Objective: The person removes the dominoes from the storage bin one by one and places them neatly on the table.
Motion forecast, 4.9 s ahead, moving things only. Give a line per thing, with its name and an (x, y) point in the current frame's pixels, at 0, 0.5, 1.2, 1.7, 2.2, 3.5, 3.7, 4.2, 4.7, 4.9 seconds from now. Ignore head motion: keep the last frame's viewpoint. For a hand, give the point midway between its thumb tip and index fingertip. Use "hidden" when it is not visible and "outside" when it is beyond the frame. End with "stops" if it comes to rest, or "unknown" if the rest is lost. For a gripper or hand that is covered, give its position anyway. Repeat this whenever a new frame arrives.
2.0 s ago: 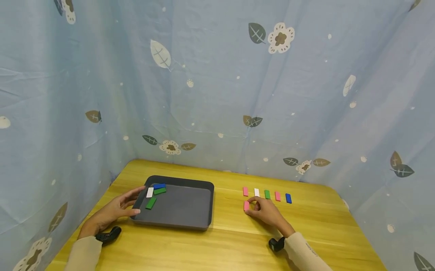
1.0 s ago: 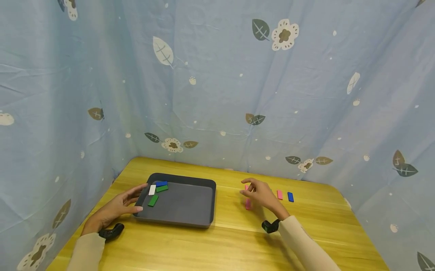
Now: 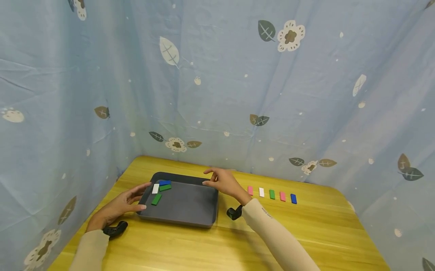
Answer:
right hand: (200, 179) (186, 183) (173, 188) (169, 189) (167, 189) (167, 190) (167, 192) (166, 196) (161, 196) (161, 196)

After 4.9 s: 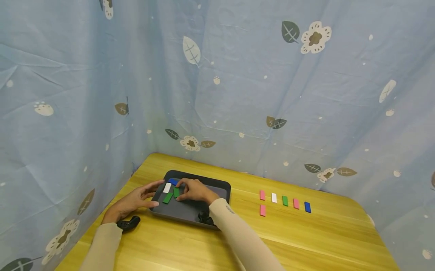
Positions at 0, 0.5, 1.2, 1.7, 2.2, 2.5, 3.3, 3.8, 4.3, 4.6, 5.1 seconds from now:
green domino: (177, 193) (176, 193) (194, 188) (215, 184) (233, 187) (245, 190) (271, 197) (281, 203) (282, 209) (278, 212) (276, 212)
right hand: (174, 194) (174, 194) (190, 189) (211, 185) (230, 188) (241, 191) (268, 198) (277, 203) (279, 210) (275, 211) (273, 214)

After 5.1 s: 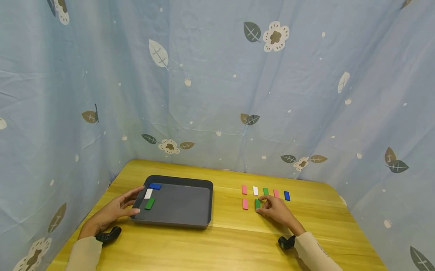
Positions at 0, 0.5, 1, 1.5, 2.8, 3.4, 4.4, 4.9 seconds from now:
right hand: (255, 206) (255, 206) (248, 194) (227, 188) (167, 197) (155, 203) (147, 204) (149, 203)

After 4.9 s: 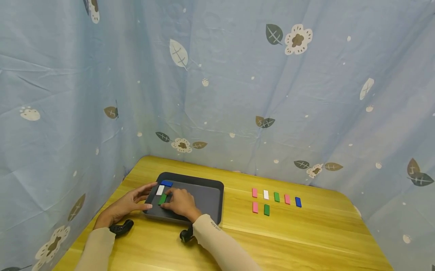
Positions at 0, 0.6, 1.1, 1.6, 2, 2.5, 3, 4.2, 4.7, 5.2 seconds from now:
green domino: (162, 199) (169, 197) (185, 190) (199, 190) (211, 188) (230, 191) (245, 198) (277, 208) (281, 211) (280, 212)
right hand: (160, 200) (166, 197) (182, 192) (196, 191) (209, 190) (228, 192) (244, 199) (276, 210) (280, 212) (278, 213)

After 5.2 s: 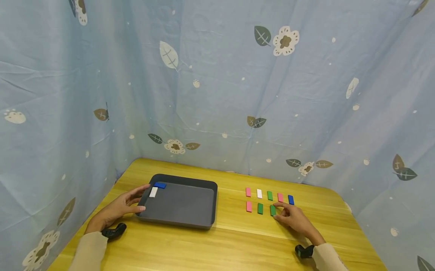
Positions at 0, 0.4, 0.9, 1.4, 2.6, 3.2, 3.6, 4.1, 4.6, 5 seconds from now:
right hand: (271, 211) (271, 211) (265, 199) (247, 188) (193, 177) (173, 184) (168, 187) (164, 190) (161, 193) (160, 190)

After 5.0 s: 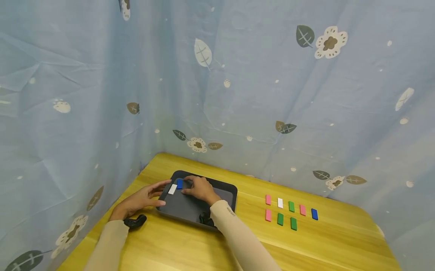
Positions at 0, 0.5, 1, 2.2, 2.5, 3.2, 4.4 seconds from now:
blue domino: (180, 184) (181, 185) (183, 187) (213, 182) (218, 182) (235, 185) (275, 197)
right hand: (180, 186) (178, 186) (180, 187) (209, 183) (215, 183) (232, 185) (272, 198)

